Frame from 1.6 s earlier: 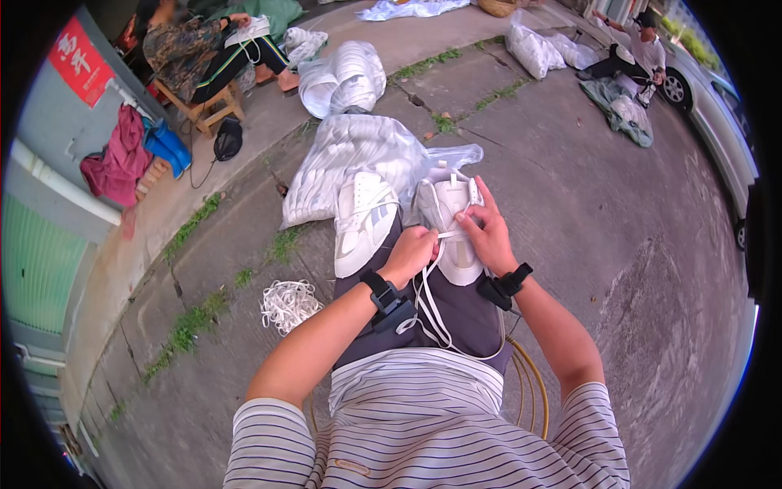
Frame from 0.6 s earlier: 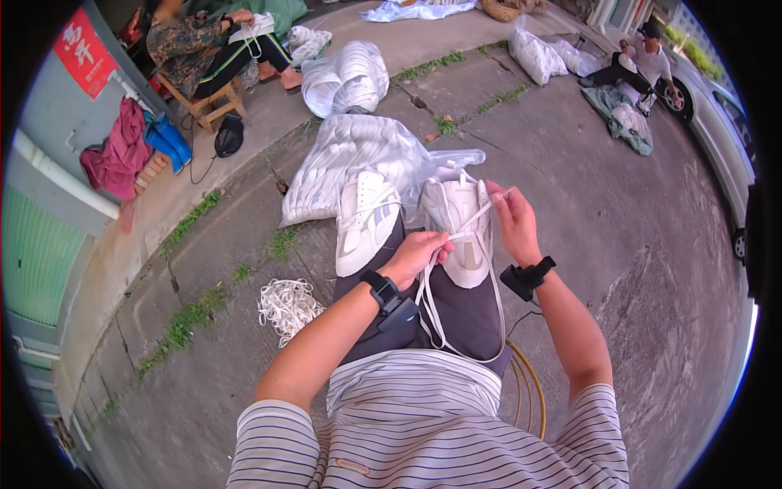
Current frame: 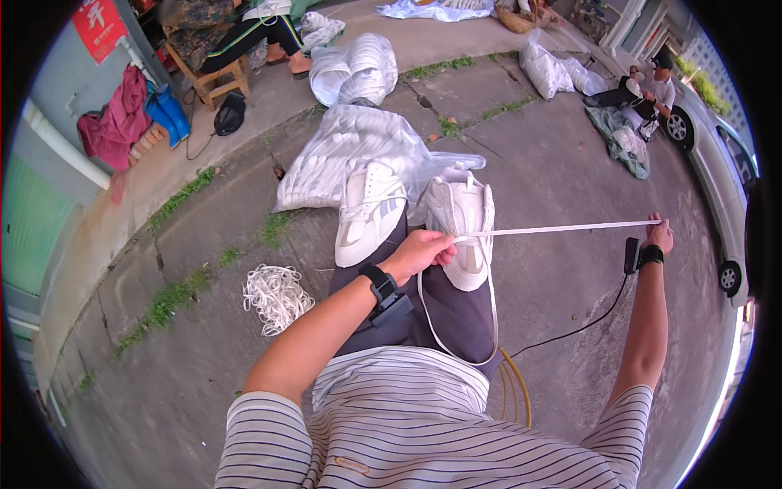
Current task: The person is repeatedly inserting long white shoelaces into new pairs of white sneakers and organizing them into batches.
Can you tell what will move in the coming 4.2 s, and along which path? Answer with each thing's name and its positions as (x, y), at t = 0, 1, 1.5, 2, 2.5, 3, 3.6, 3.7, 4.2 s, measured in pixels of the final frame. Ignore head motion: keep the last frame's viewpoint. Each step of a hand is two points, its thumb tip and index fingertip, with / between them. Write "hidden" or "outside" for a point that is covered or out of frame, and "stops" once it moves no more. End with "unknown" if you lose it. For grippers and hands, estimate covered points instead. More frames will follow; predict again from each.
long white shoelace: (486, 237) (482, 241) (483, 233) (495, 225) (495, 218) (497, 218) (496, 268) (499, 273) (505, 278)
left hand: (456, 235)/(457, 251) (470, 233)/(466, 248) (463, 256)/(461, 231) (472, 266)/(459, 228) (476, 259)/(462, 196) (475, 264)/(462, 201) (479, 239)/(488, 229) (481, 241)/(482, 238) (493, 253)/(488, 248)
right hand: (669, 216)/(664, 215) (499, 236)/(505, 234) (542, 189)/(550, 204) (583, 152)/(579, 166) (567, 158)/(561, 166) (580, 151)/(573, 160) (584, 249)/(579, 271) (577, 257)/(572, 278) (575, 277)/(568, 294)

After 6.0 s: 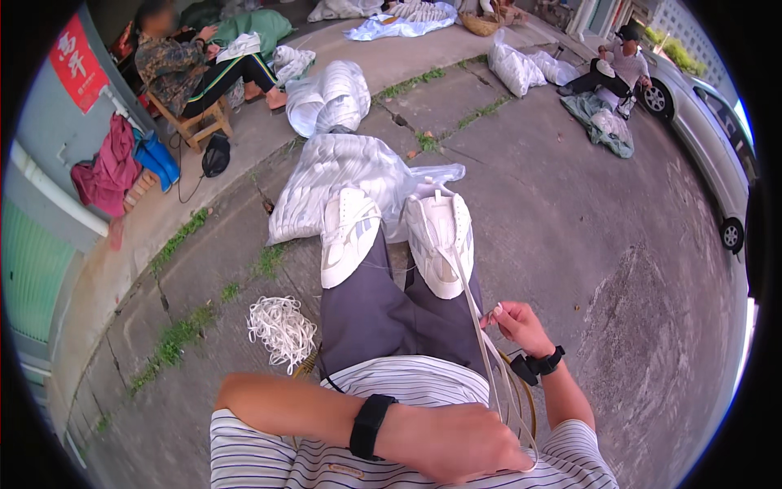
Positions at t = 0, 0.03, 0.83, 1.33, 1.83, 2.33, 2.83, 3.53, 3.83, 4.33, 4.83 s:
long white shoelace: (486, 348) (487, 349) (446, 238) (432, 245) (428, 233) (378, 222) (296, 242) (267, 257) (275, 242) (319, 237) (423, 313)
left hand: (499, 467)/(516, 462) (503, 475)/(522, 470) (267, 217)/(267, 204) (415, 247)/(413, 242) (404, 235)/(395, 230) (265, 212)/(259, 212) (132, 243)/(129, 249) (104, 273)/(102, 274) (106, 243)/(104, 244) (177, 176)/(184, 188) (404, 237)/(403, 245)
right hand: (499, 306)/(496, 324) (499, 307)/(496, 324) (466, 358)/(468, 346) (459, 239)/(473, 202) (458, 232)/(471, 202) (475, 231)/(487, 200) (467, 236)/(478, 203) unknown

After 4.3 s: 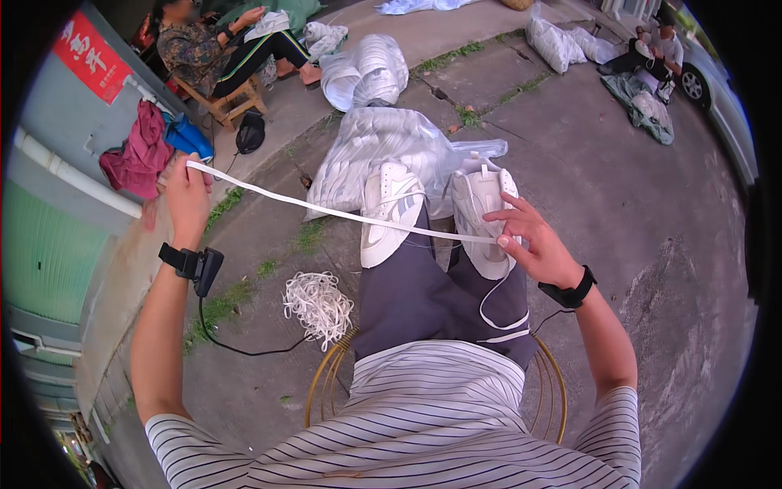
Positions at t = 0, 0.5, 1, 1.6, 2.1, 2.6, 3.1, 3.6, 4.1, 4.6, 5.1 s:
long white shoelace: (360, 219) (475, 311) (474, 313) (478, 313) (479, 313) (463, 310) (445, 290) (450, 285) stops
left hand: (200, 154)/(208, 166) (452, 219)/(450, 227) (443, 215)/(440, 228) (448, 217)/(443, 229) (455, 219)/(448, 227) (446, 226)/(445, 224) (453, 222)/(450, 225) (454, 221)/(452, 218) (457, 222)/(466, 208) (464, 225)/(463, 219) (465, 214)/(460, 210)
right hand: (505, 239)/(514, 243) (486, 471)/(514, 414) (469, 428)/(485, 394) (474, 425)/(492, 394) (478, 427)/(497, 394) (467, 400)/(482, 380) (473, 253)/(460, 224) (487, 211)/(505, 183) unknown

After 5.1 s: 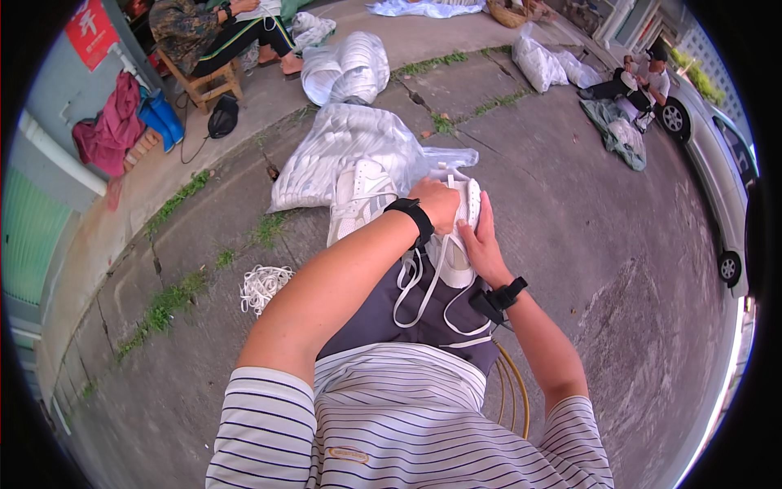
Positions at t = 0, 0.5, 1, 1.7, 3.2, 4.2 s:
long white shoelace: (431, 287) (433, 287) (432, 284) (432, 279) (471, 224) (461, 242)
left hand: (445, 217)/(439, 213) (452, 221)/(444, 221) (465, 205)/(455, 204) (466, 202)/(461, 200) (438, 207)/(440, 184) (442, 210)/(446, 182)

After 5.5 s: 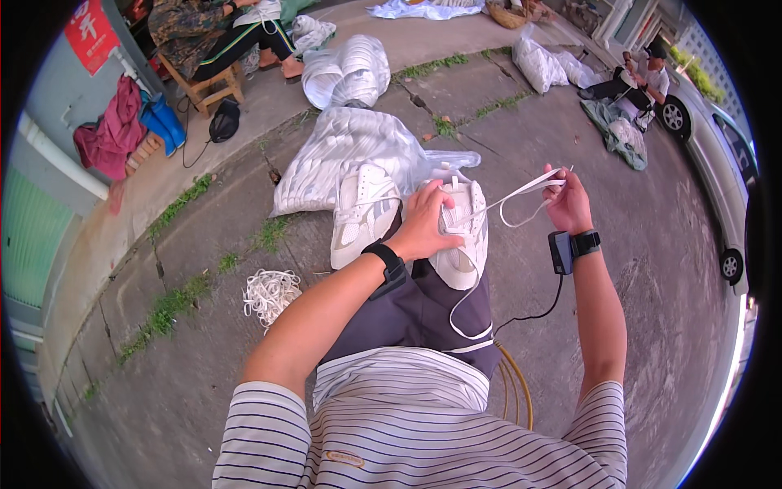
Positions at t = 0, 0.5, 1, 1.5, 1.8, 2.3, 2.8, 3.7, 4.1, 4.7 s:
long white shoelace: (491, 210) (488, 213) (477, 236) (451, 253) (453, 250) (470, 227) (495, 219) (481, 224) (478, 224) (518, 217)
left hand: (461, 241)/(454, 199) (465, 250)/(451, 185) (453, 232)/(457, 190) (448, 231)/(457, 189) (443, 233)/(456, 188) (448, 231)/(454, 189) (449, 230)/(453, 190) (461, 226)/(466, 186) (455, 226)/(462, 184) unknown
right hand: (566, 167)/(564, 173) (560, 169)/(559, 177) (529, 244)/(522, 263) (466, 269)/(477, 259) (472, 256)/(477, 250) (506, 218)/(500, 209) (570, 192)/(570, 194) (503, 226)/(504, 221) (516, 225)/(513, 218) (613, 202)/(612, 199)

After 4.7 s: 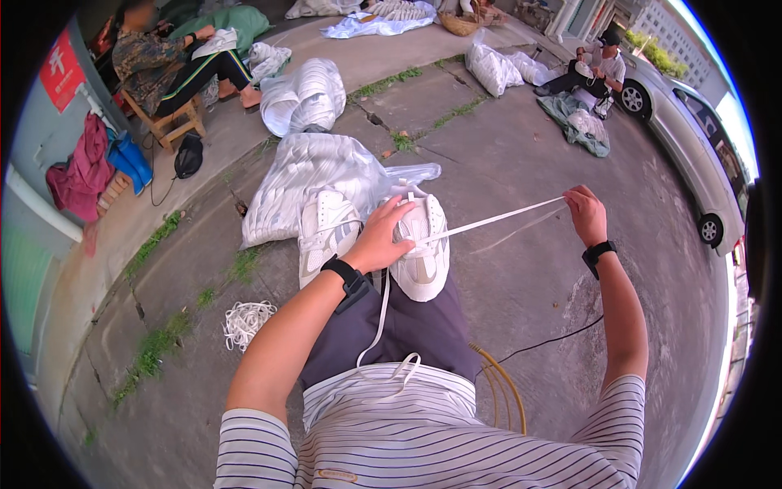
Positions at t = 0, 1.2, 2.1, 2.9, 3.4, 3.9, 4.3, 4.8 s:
long white shoelace: (477, 225) (582, 225) (472, 239) (515, 227) (453, 226) (457, 228) (450, 232) (457, 230)
right hand: (571, 196)/(570, 194) (721, 207)/(722, 206) (474, 231)/(468, 227) (457, 238)/(458, 234) (455, 231)/(465, 207) (456, 230)/(464, 207) (470, 232)/(472, 233) (479, 221)/(478, 217)

